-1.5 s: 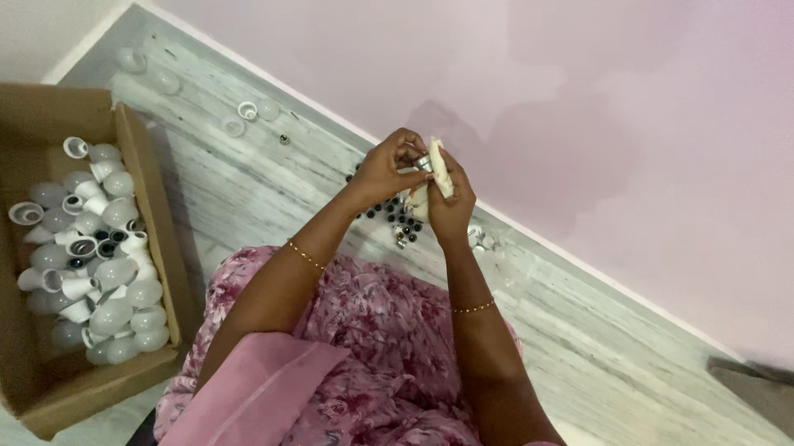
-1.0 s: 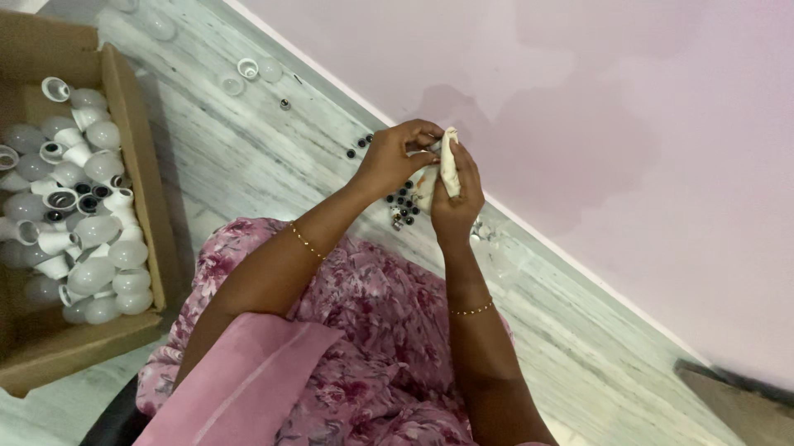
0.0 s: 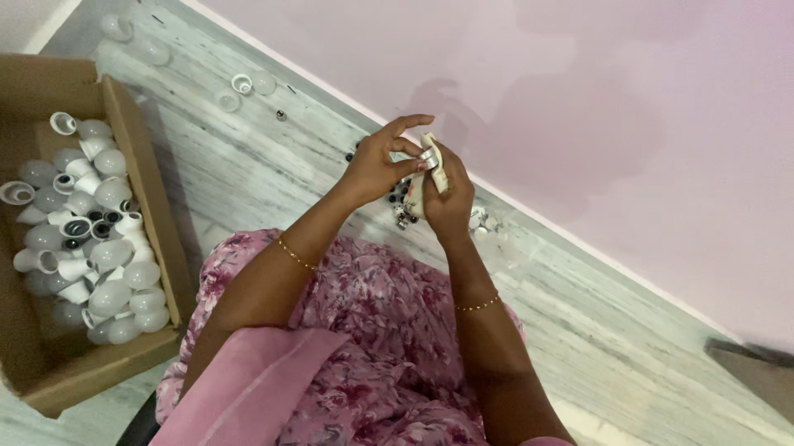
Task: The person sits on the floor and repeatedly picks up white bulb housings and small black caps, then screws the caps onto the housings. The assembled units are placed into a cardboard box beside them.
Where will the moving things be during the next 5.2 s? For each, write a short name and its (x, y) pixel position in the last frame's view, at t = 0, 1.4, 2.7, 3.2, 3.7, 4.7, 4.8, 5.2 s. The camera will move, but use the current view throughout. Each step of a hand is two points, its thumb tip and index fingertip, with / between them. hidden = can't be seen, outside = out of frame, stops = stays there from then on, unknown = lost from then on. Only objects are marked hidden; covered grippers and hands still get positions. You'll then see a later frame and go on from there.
cream cloth with orange print: (432, 172) (425, 191) (430, 199) (438, 176) (435, 174) (426, 176) (422, 181) (429, 178)
silver bulb cap with black end: (428, 159) (428, 157) (433, 154) (422, 149) (423, 145) (408, 124) (402, 120) (423, 142)
left hand: (425, 169)/(430, 117) (424, 167)/(439, 135) (426, 160)/(434, 141) (423, 160)/(426, 137) (426, 154)/(427, 131) (409, 132)/(406, 114) (407, 125)/(408, 107) (421, 146)/(420, 129)
right hand: (430, 172)/(433, 140) (435, 163)/(425, 148) (428, 170)/(424, 163) (443, 155)/(448, 143) (437, 159)/(440, 143) (425, 169)/(425, 150) (427, 158)/(436, 142) (439, 154)/(436, 149)

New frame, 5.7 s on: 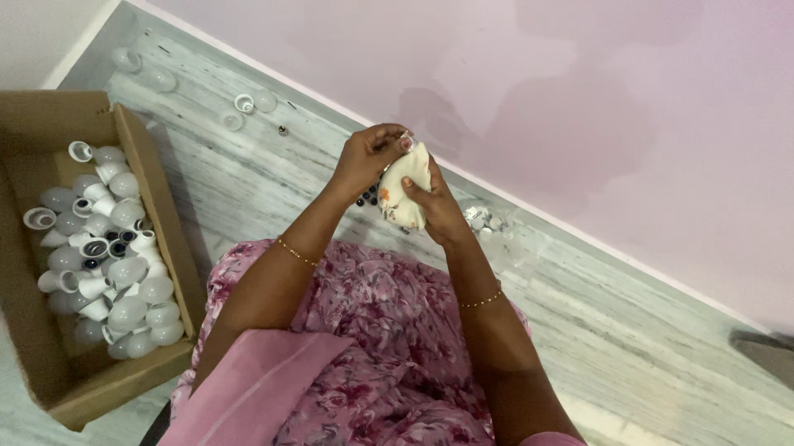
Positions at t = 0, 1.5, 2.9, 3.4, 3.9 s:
cream cloth with orange print: (403, 186) (418, 188) (447, 171) (443, 168) (422, 170)
silver bulb cap with black end: (407, 140) (384, 116) hidden hidden hidden
silver bulb cap with black end: hidden hidden hidden (363, 203) (394, 153)
left hand: (407, 141)/(411, 134) (379, 113)/(389, 97) (367, 216)/(367, 208) (373, 209)/(361, 208) (392, 149)/(383, 148)
right hand: (404, 180)/(410, 149) (419, 189)/(411, 158) (448, 172)/(461, 145) (446, 171)/(458, 144) (427, 168)/(430, 140)

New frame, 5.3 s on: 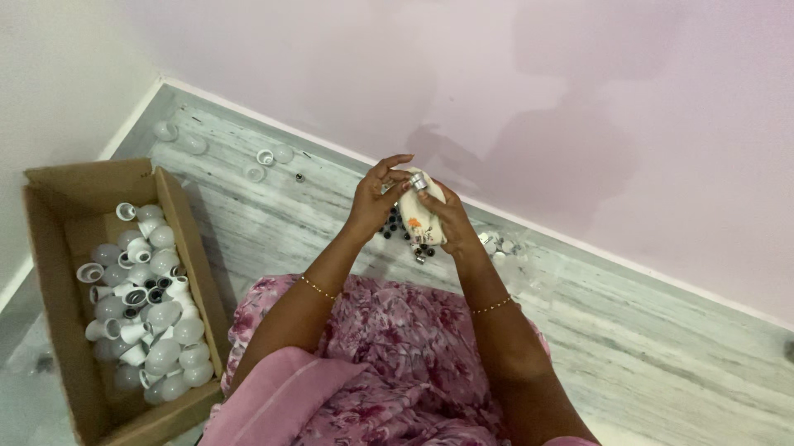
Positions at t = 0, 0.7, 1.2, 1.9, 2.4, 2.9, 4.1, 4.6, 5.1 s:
cream cloth with orange print: (421, 212) (425, 203) (423, 217) (415, 183) (414, 183) (414, 183) (421, 202) (418, 205) (409, 219)
silver bulb cap with black end: (418, 182) (417, 180) (420, 184) (400, 176) (395, 174) (394, 173) (399, 164) (405, 170) (399, 177)
left hand: (410, 186)/(409, 156) (410, 184)/(412, 158) (409, 184)/(425, 164) (404, 181)/(403, 162) (403, 182)/(401, 162) (402, 181)/(401, 162) (403, 176)/(401, 154) (409, 180)/(407, 159) (402, 177)/(397, 178)
right hand: (419, 193)/(414, 179) (412, 193)/(419, 171) (414, 196)/(414, 194) (414, 197)/(408, 171) (416, 198)/(407, 170) (416, 199)/(405, 170) (426, 181)/(423, 169) (424, 183)/(415, 174) (408, 205)/(401, 193)

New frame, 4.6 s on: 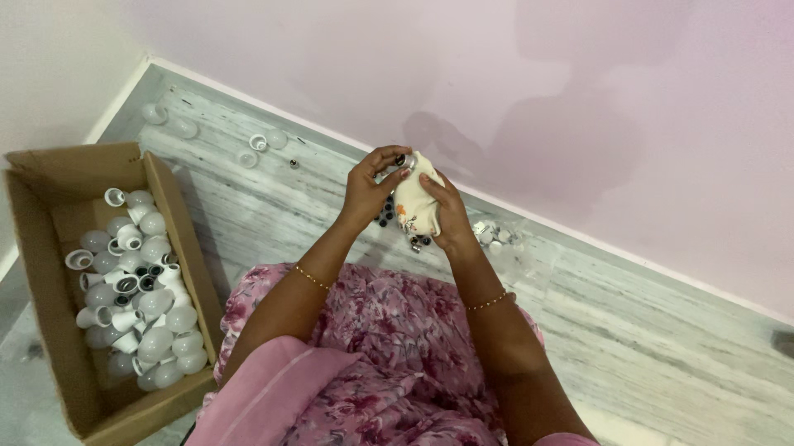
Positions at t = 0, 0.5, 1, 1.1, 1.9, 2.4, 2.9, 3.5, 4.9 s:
cream cloth with orange print: (417, 197) (407, 212) (400, 206) (403, 205) (407, 188) (401, 211) (402, 206) (399, 204) (423, 187)
left hand: (409, 172)/(407, 151) (401, 168)/(396, 170) (388, 151)/(394, 159) (382, 152)/(395, 141) (395, 160)/(387, 167) (393, 164)/(403, 151) (392, 164)/(403, 152) (394, 165)/(400, 150) (172, 137)/(143, 143)
right hand: (424, 175)/(415, 166) (407, 197)/(400, 185) (397, 191)/(395, 175) (404, 185)/(400, 171) (413, 202)/(399, 174) (403, 197)/(396, 178) (401, 197)/(398, 170) (404, 201)/(400, 176) (431, 174)/(431, 155)

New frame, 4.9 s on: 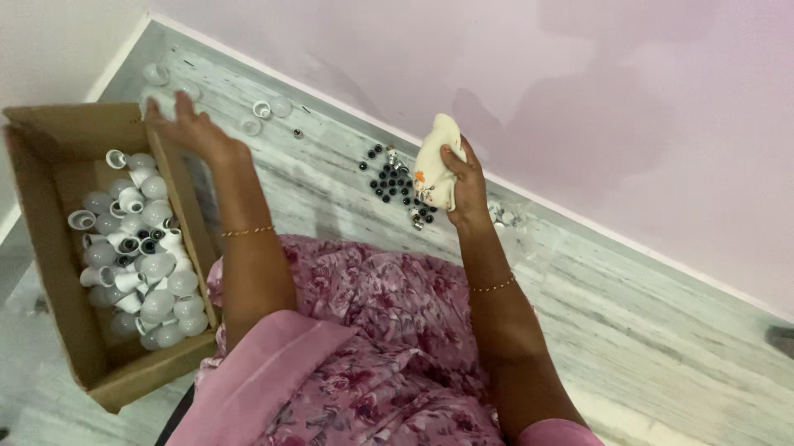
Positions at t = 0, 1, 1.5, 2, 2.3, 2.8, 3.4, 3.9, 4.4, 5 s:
cream cloth with orange print: (435, 162) (434, 179) (447, 159) (419, 173) (432, 176) (426, 152) (428, 157) (426, 155) (413, 146) (426, 182)
silver bulb cap with black end: hidden (368, 180) (421, 146) (404, 156) (416, 153) (414, 144) (419, 142) (416, 142) (402, 150) (421, 141)
left hand: (180, 94)/(151, 99) (377, 190)/(375, 187) (423, 152)/(418, 140) (407, 165)/(402, 140) (422, 164)/(423, 142) (416, 155)/(415, 129) (419, 154)/(418, 124) (418, 155)/(415, 117) (404, 162)/(407, 119) (423, 160)/(423, 130)
right hand: (445, 149)/(445, 129) (436, 180)/(436, 150) (452, 165)/(456, 133) (419, 173)/(416, 143) (431, 161)/(432, 143) (427, 161)/(421, 126) (427, 163)/(430, 129) (424, 165)/(426, 129) (417, 175)/(404, 136) (437, 152)/(423, 142)

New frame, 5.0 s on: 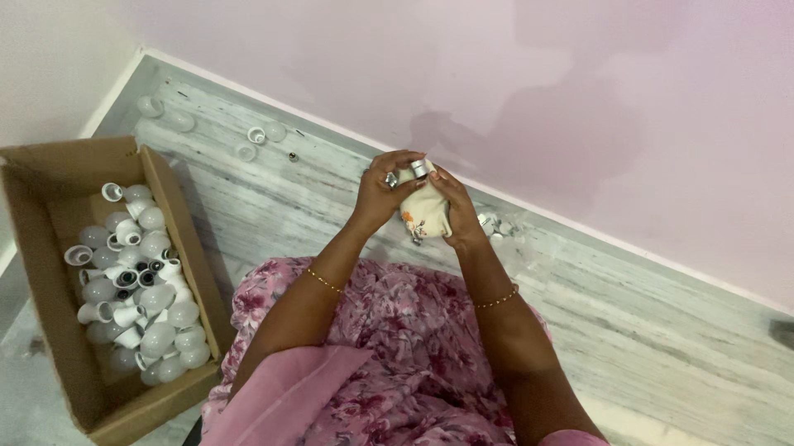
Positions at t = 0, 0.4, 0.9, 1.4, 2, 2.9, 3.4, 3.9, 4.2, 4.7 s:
cream cloth with orange print: (426, 208) (440, 176) (433, 212) (439, 188) (434, 181) (413, 192) (401, 200) (442, 186) (430, 202) (407, 214)
silver bulb cap with black end: (419, 167) (429, 165) (424, 179) (408, 158) (418, 167) (403, 158) (399, 162) (412, 166) (414, 167) (404, 162)
left hand: (422, 186)/(421, 156) (417, 174)/(414, 158) (416, 183)/(420, 175) (401, 164)/(407, 164) (411, 174)/(416, 171) (399, 158)/(400, 174) (392, 159)/(398, 166) (420, 175)/(415, 158) (418, 177)/(419, 156) (406, 160)/(397, 180)
right hand: (436, 177)/(421, 167) (427, 175)/(438, 150) (420, 194)/(419, 178) (441, 172)/(447, 152) (429, 187)/(437, 148) (412, 201)/(413, 169) (397, 208)/(395, 174) (446, 171)/(448, 160) (435, 178)/(426, 167) (402, 204)/(394, 194)

